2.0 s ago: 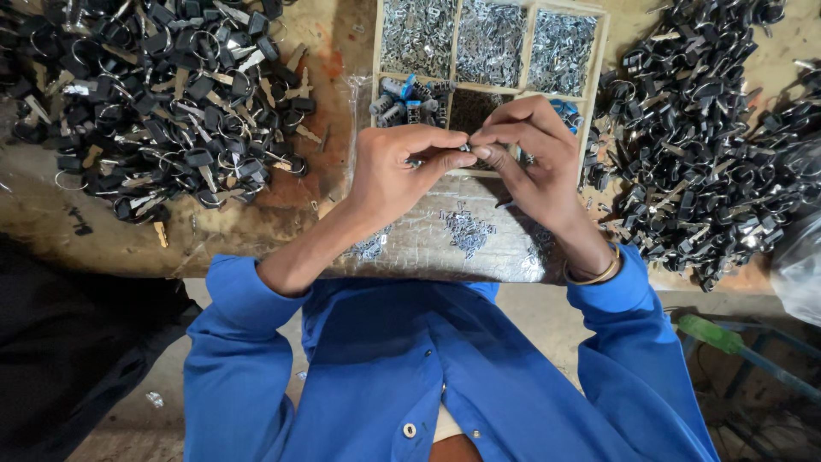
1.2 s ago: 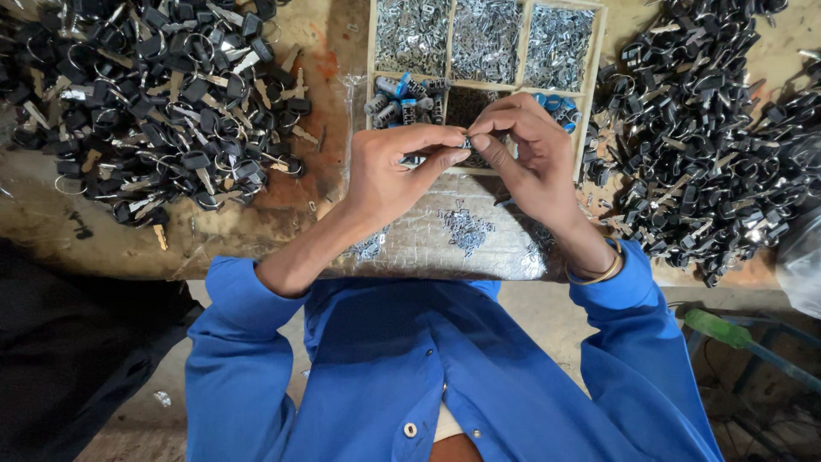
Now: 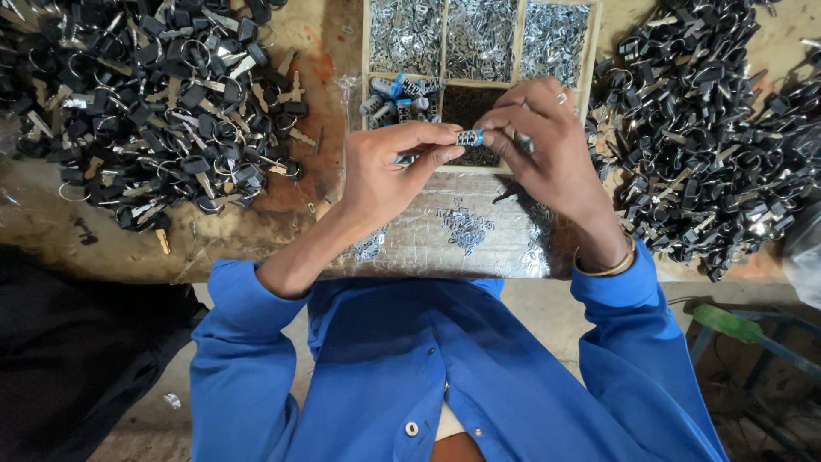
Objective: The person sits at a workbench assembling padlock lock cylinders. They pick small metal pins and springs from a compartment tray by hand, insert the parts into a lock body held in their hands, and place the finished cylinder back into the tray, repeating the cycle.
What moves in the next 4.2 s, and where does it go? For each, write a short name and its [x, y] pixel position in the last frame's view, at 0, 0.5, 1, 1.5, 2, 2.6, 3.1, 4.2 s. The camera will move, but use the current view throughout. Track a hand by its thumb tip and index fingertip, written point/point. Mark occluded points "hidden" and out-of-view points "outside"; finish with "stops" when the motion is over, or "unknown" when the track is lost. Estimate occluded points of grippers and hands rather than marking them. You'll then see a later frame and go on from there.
blue-capped lock cylinder: [468, 137] [473, 139] [467, 142] [462, 145] [469, 175] [456, 281] [431, 306] [426, 305]
left hand: [453, 149]/[452, 132] [456, 148]/[456, 131] [455, 152]/[453, 137] [447, 156]/[447, 141] [455, 186]/[452, 172] [440, 292]/[436, 283] [427, 316]/[421, 300] [422, 316]/[417, 304]
right hand: [485, 138]/[488, 125] [485, 133]/[488, 122] [478, 141]/[478, 128] [485, 149]/[479, 121] [540, 176]/[507, 165] [529, 272]/[536, 254] [500, 310]/[513, 294] [458, 318]/[460, 316]

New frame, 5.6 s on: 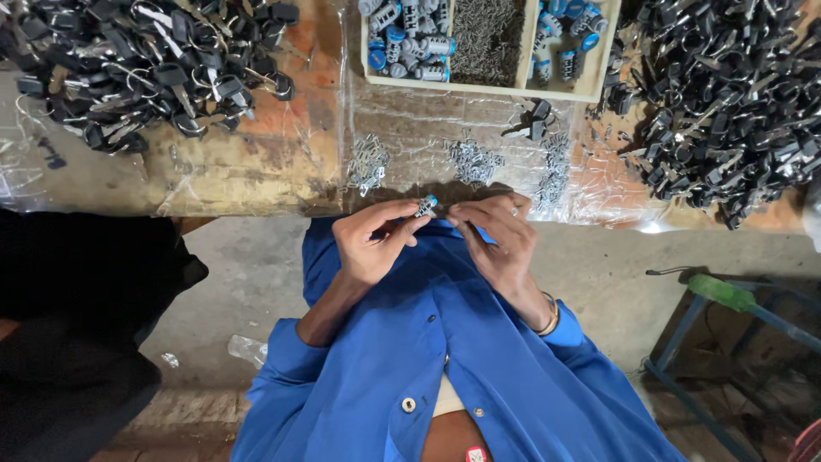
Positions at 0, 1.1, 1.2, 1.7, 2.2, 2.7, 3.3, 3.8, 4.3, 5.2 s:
blue-capped lock cylinder: [425, 207] [434, 212] [434, 213] [425, 213] [431, 212] [428, 212] [435, 219] [423, 212] [420, 213] [392, 229]
left hand: [416, 219]/[413, 204] [426, 227]/[423, 212] [427, 228]/[422, 212] [415, 227]/[414, 213] [424, 226]/[420, 211] [419, 226]/[418, 211] [421, 232]/[423, 221] [414, 226]/[410, 211] [411, 227]/[410, 212] [383, 240]/[378, 229]
right hand: [451, 220]/[458, 212] [451, 221]/[456, 214] [451, 219]/[459, 209] [454, 223]/[465, 193] [458, 226]/[476, 205] [458, 228]/[459, 220] [447, 238]/[445, 225] [464, 232]/[472, 208] [468, 225]/[471, 221] [396, 239]/[396, 229]

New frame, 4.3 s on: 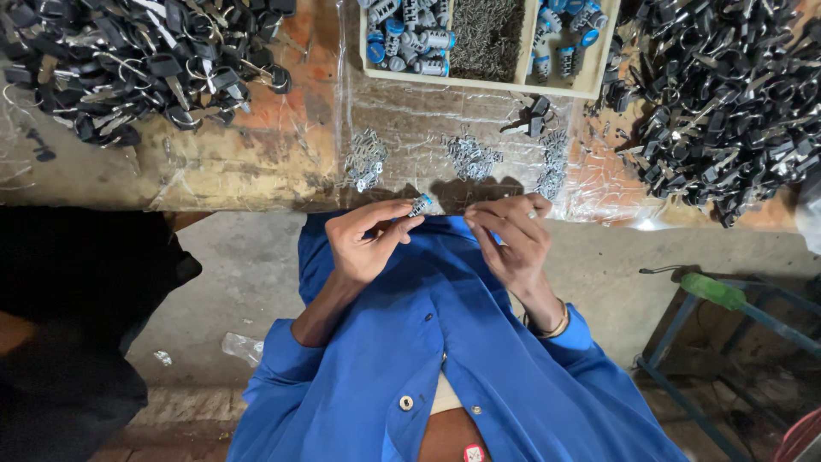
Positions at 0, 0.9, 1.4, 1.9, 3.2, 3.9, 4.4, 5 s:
blue-capped lock cylinder: [418, 207] [389, 222] [320, 227] [393, 224] [410, 219] [413, 228] [440, 247] [440, 232]
black-headed keys on a ring: [532, 117] [532, 117] [532, 117] [532, 117] [532, 117] [532, 117] [538, 125] [474, 214]
left hand: [409, 221]/[407, 205] [381, 233]/[376, 222] [319, 241]/[307, 232] [386, 239]/[381, 225] [400, 234]/[397, 220] [398, 240]/[398, 233] [435, 250]/[442, 239] [439, 235]/[441, 224]
right hand: [466, 218]/[469, 214] [393, 233]/[394, 222] [363, 236]/[361, 208] [409, 233]/[410, 231] [445, 243]/[445, 239] [415, 244]/[427, 205] [513, 168]/[527, 141] [491, 232]/[505, 213]

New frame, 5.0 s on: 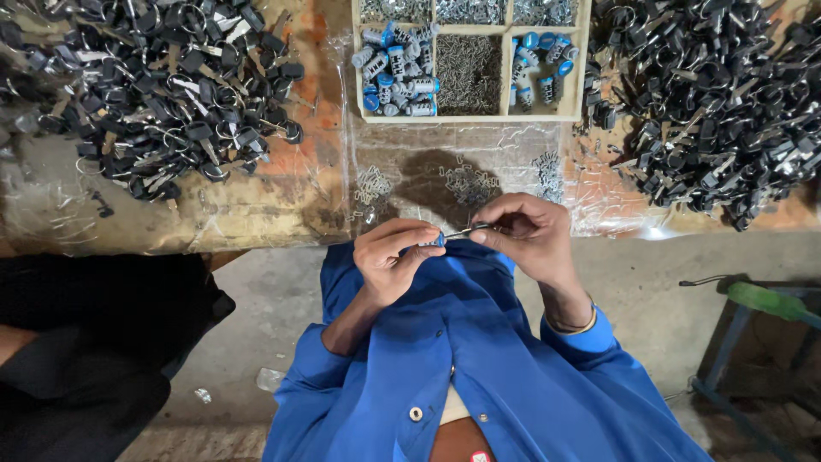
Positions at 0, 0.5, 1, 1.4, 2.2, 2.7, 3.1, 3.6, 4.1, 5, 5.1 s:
blue-capped lock cylinder: [434, 240] [451, 258] hidden hidden hidden hidden hidden hidden hidden hidden hidden
black-headed keys on a ring: [481, 228] [480, 247] hidden hidden hidden hidden hidden hidden hidden hidden hidden
blue-capped lock cylinder: hidden hidden hidden hidden hidden [500, 28] [368, 58] [416, 11] [420, 6] [410, 5] [411, 6]
black-headed keys on a ring: hidden hidden hidden [597, 106] [513, 150] [507, 138] [502, 129] [496, 117] stops
left hand: [433, 243]/[432, 232] [454, 265]/[447, 251] [450, 279]/[441, 260] [441, 257]/[440, 237] [547, 82]/[535, 70] [490, 23]/[488, 15] [370, 47]/[367, 34] [417, 32]/outside [421, 26]/outside [413, 23]/outside [412, 26]/[407, 3]
right hand: [479, 237]/[490, 218] [468, 267]/[489, 260] [678, 78]/[687, 53] [613, 133]/[620, 118] [531, 161]/[535, 139] [523, 137]/[529, 117] [427, 97]/[431, 80] outside outside [431, 12]/outside [428, 10]/outside

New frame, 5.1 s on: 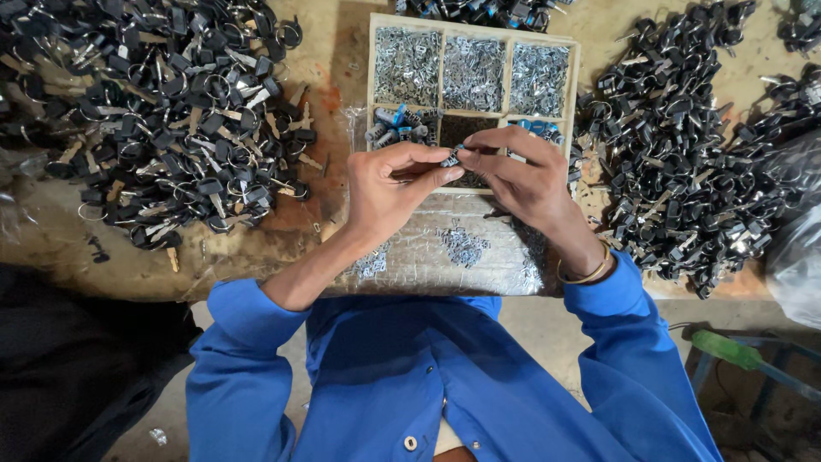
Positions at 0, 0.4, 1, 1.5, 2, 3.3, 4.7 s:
right hand: [466, 163]/[462, 154] [470, 164]/[468, 152] [476, 159]/[477, 147] [484, 167]/[479, 150] [478, 167]/[476, 151] [478, 142]/[486, 137] [475, 158]/[477, 146]

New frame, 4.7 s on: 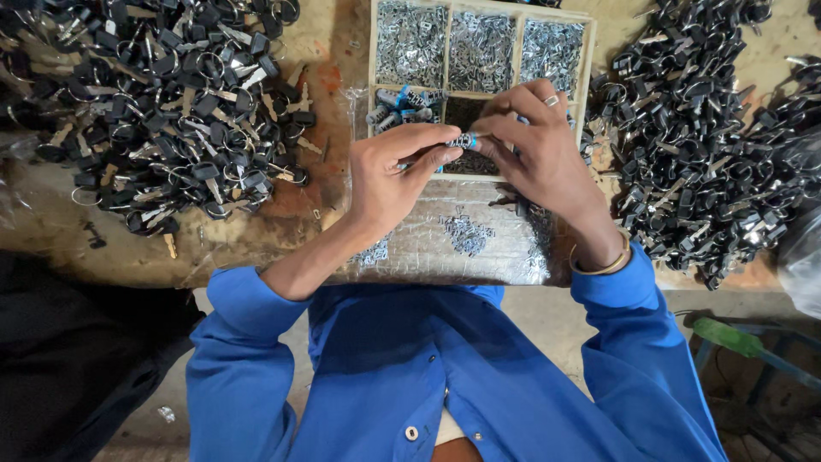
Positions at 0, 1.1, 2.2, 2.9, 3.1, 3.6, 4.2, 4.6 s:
right hand: [478, 145]/[480, 132] [476, 152]/[468, 133] [479, 139]/[479, 130] [485, 138]/[479, 126] [489, 131]/[487, 119] [482, 143]/[474, 132] [487, 142]/[488, 130] [482, 161]/[481, 143]

